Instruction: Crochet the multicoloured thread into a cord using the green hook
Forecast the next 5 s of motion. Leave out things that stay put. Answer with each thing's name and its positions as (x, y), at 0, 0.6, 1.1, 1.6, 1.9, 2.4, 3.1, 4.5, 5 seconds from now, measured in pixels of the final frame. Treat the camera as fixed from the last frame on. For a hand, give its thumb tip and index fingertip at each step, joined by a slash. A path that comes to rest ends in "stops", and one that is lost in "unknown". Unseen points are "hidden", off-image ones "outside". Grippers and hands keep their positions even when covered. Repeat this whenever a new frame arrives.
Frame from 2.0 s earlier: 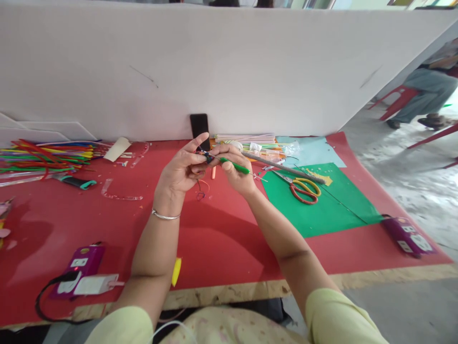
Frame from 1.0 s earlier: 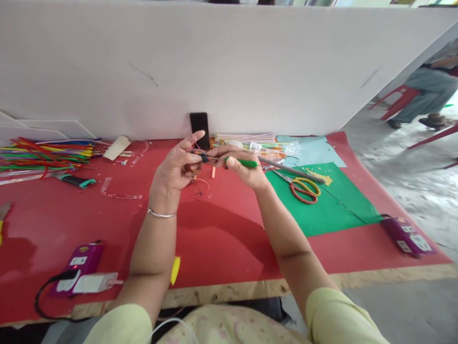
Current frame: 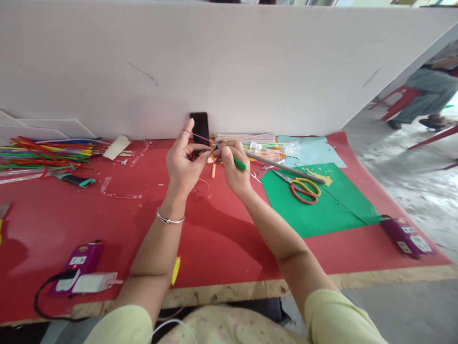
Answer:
green crochet hook: (230, 157) (235, 156) (240, 160) (234, 164) (231, 173) (237, 165) (227, 154) (230, 155) (231, 156)
multicoloured thread and crocheted cord: (215, 153) (215, 166) (219, 174) (212, 155) (213, 155) (208, 162) (210, 158) stops
left hand: (212, 152)/(190, 119) (213, 164)/(213, 137) (214, 169)/(219, 146) (211, 157)/(206, 135) (210, 156)/(209, 138) (205, 162)/(204, 142) (208, 153)/(197, 124) (209, 155)/(207, 131) (207, 155)/(206, 135)
right hand: (224, 149)/(214, 157) (232, 137)/(229, 165) (233, 154)/(232, 172) (221, 156)/(218, 166) (214, 170)/(211, 163) (219, 163)/(215, 171) (222, 133)/(217, 157) (229, 135)/(216, 154) (232, 148)/(220, 163)

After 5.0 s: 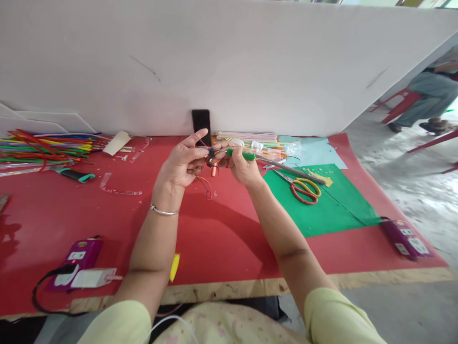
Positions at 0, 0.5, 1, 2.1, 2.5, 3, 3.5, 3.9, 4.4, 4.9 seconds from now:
left hand: (210, 153)/(209, 133) (209, 155)/(208, 130) (208, 155)/(209, 132) (208, 161)/(213, 139) (212, 150)/(202, 123) (215, 148)/(208, 126) (217, 153)/(215, 135) (216, 152)/(206, 127) (216, 150)/(201, 120) (214, 146)/(203, 123)
right hand: (235, 145)/(222, 161) (234, 144)/(224, 162) (235, 146)/(219, 163) (235, 154)/(221, 167) (231, 134)/(211, 146) (240, 132)/(216, 150) (239, 137)/(221, 154) (235, 138)/(216, 153) (232, 138)/(217, 154) unknown

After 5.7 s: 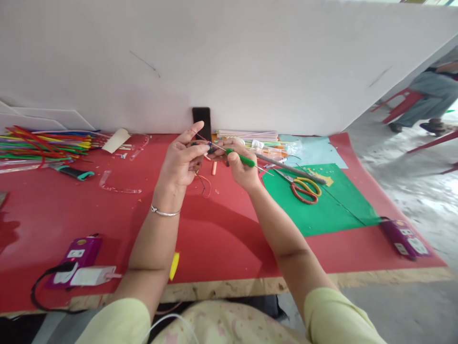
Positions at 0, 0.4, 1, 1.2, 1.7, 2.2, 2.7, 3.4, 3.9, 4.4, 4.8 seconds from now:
green crochet hook: (233, 154) (234, 159) (232, 162) (234, 163) (234, 165) (236, 160) (237, 154) (239, 150) stops
multicoloured thread and crocheted cord: (210, 151) (206, 155) (206, 154) (205, 153) (205, 155) (206, 159) (207, 156) (215, 153) (212, 162) (212, 166) (206, 163)
left hand: (208, 149)/(204, 123) (203, 151)/(206, 129) (205, 151)/(203, 124) (205, 151)/(205, 126) (204, 151)/(203, 126) (204, 155)/(208, 130) (206, 152)/(206, 141) (215, 151)/(211, 145) (214, 154)/(213, 149) (214, 156)/(210, 153) (205, 148)/(197, 145)
right hand: (228, 155)/(213, 156) (224, 156)/(212, 163) (216, 162)/(209, 163) (217, 166)/(209, 164) (215, 161)/(209, 161) (224, 154)/(213, 168) (232, 141)/(220, 160) (216, 150)/(224, 149) (216, 151)/(225, 150) (217, 151)/(224, 150) (232, 140)/(219, 146)

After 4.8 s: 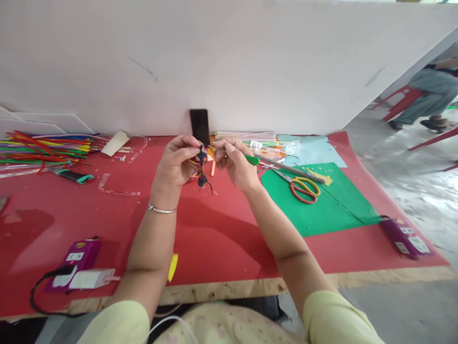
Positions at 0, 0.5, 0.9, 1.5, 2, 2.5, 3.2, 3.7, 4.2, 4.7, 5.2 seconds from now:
green crochet hook: (236, 154) (235, 157) (235, 156) (232, 156) (239, 147) (247, 149) (233, 150) (229, 149) (229, 151) (229, 151) (228, 157)
multicoloured thread and crocheted cord: (202, 164) (203, 166) (203, 166) (204, 167) (223, 153) (227, 151) (214, 152) (211, 154) stops
left hand: (201, 150)/(193, 147) (204, 151)/(195, 149) (205, 151)/(196, 150) (207, 153)/(202, 149) (226, 147)/(216, 121) (226, 145)/(213, 124) (209, 150)/(199, 132) (207, 154)/(197, 134) (208, 151)/(195, 131) (206, 155)/(194, 132) (209, 155)/(197, 134)
right hand: (227, 142)/(215, 148) (222, 144)/(215, 154) (222, 144)/(215, 155) (219, 146)/(215, 152) (233, 131)/(223, 153) (240, 134)/(229, 156) (228, 134)/(218, 156) (230, 133)/(216, 156) (223, 137)/(213, 159) (221, 137)/(213, 162) (222, 147)/(212, 162)

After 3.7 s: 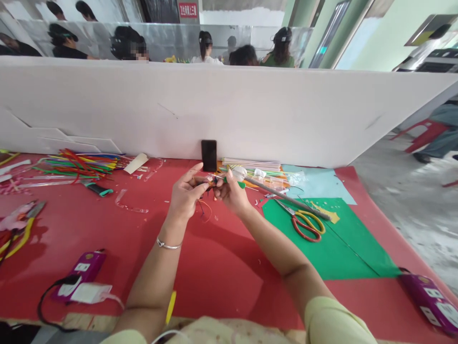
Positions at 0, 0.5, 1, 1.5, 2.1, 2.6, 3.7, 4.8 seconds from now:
green crochet hook: (230, 182) (230, 183) (230, 184) (229, 189) (234, 186) (227, 196) (224, 185) (224, 185)
multicoloured thread and crocheted cord: (213, 184) (214, 186) (212, 187) (214, 186) (216, 200) (209, 185) (209, 191) (210, 193)
left hand: (210, 184)/(204, 165) (210, 183)/(202, 162) (209, 186)/(202, 162) (211, 185)/(204, 164) (213, 200)/(217, 181) (210, 186)/(204, 169) (210, 189)/(208, 175) (211, 186)/(207, 167)
right hand: (230, 170)/(218, 185) (225, 172)/(216, 188) (223, 173)/(215, 191) (222, 182)/(215, 191) (224, 184)/(226, 198) (212, 192)/(213, 197) (223, 177)/(212, 193) (229, 175)/(215, 187)

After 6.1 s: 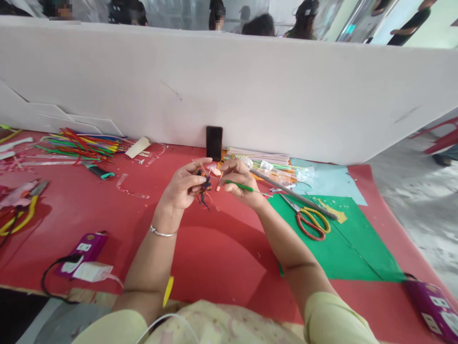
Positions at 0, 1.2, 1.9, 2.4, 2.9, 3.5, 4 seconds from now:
green crochet hook: (237, 184) (233, 176) (238, 184) (228, 175) (230, 176) (244, 174) (229, 193)
multicoloured thread and crocheted cord: (205, 187) (210, 183) (204, 186) (214, 188) (219, 185) (219, 192) (216, 177)
left hand: (207, 180)/(211, 162) (212, 177)/(212, 160) (207, 180)/(211, 162) (217, 178)/(213, 159) (218, 174)/(212, 160) (223, 186)/(222, 174) (217, 176)/(211, 162)
right hand: (224, 191)/(218, 189) (233, 171)/(217, 182) (225, 193)/(218, 184) (232, 162)/(218, 179) (236, 161)/(218, 180) (231, 169)/(227, 182) (210, 186)/(216, 185)

